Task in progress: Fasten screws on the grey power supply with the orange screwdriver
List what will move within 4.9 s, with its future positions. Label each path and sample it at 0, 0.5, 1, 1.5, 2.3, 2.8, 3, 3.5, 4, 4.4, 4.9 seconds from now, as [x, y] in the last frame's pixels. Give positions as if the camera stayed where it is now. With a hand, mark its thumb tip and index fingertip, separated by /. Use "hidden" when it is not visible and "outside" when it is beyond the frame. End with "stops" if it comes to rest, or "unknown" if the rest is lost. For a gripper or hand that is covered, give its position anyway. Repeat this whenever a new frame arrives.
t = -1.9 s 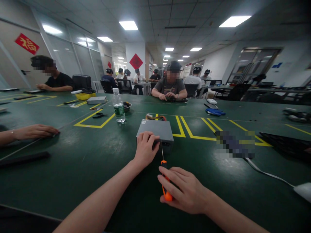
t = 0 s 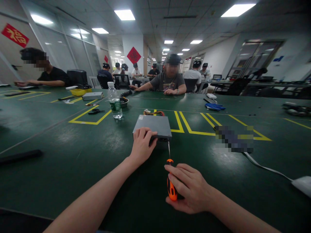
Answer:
right hand: [169, 199]/[168, 181] [171, 198]/[165, 183] [176, 199]/[170, 187] [175, 199]/[165, 184] [170, 196]/[171, 189] [171, 201]/[172, 186] [172, 200]/[166, 184] [173, 198]/[167, 183] [174, 200]/[166, 180] [173, 198]/[170, 181] [170, 202]/[168, 182]

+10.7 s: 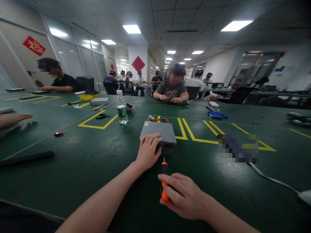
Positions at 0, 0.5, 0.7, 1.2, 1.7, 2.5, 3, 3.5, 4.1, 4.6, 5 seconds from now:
orange and black screwdriver: [164, 173] [165, 173] [165, 172] [163, 174] [164, 175] [163, 173] [165, 173] [167, 173] [171, 172] stops
left hand: [160, 147]/[163, 141] [159, 147]/[163, 141] [159, 147]/[163, 141] [159, 148]/[163, 141] [159, 147]/[163, 141] [161, 149]/[165, 140] [163, 150]/[165, 149] [160, 149]/[165, 149] [161, 148]/[165, 136] stops
right hand: [165, 199]/[162, 191] [167, 199]/[164, 190] [169, 199]/[161, 185] [164, 201]/[157, 189] [164, 201]/[158, 190] [162, 201]/[161, 190] [164, 199]/[163, 188] [167, 186]/[161, 183] [170, 177]/[166, 176] [172, 185]/[168, 176] [173, 175]/[173, 174]

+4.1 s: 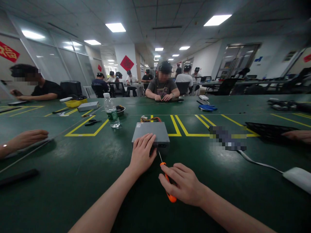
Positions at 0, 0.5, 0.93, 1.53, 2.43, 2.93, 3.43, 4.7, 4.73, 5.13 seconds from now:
orange and black screwdriver: [166, 173] [167, 174] [169, 172] [172, 172] [178, 173] [177, 174] [175, 173] [175, 177] [175, 177] [172, 178]
right hand: [165, 178]/[160, 178] [167, 186]/[163, 177] [168, 176]/[169, 174] unknown

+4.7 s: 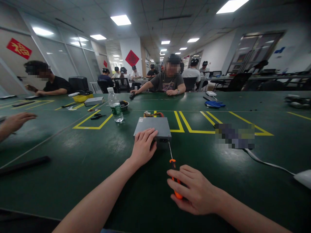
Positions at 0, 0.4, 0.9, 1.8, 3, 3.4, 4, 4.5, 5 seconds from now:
right hand: [175, 195]/[169, 185] [170, 198]/[165, 185] [169, 198]/[165, 186] [167, 201]/[163, 185] [174, 196]/[168, 179] [173, 201]/[171, 179] [173, 196]/[166, 179] stops

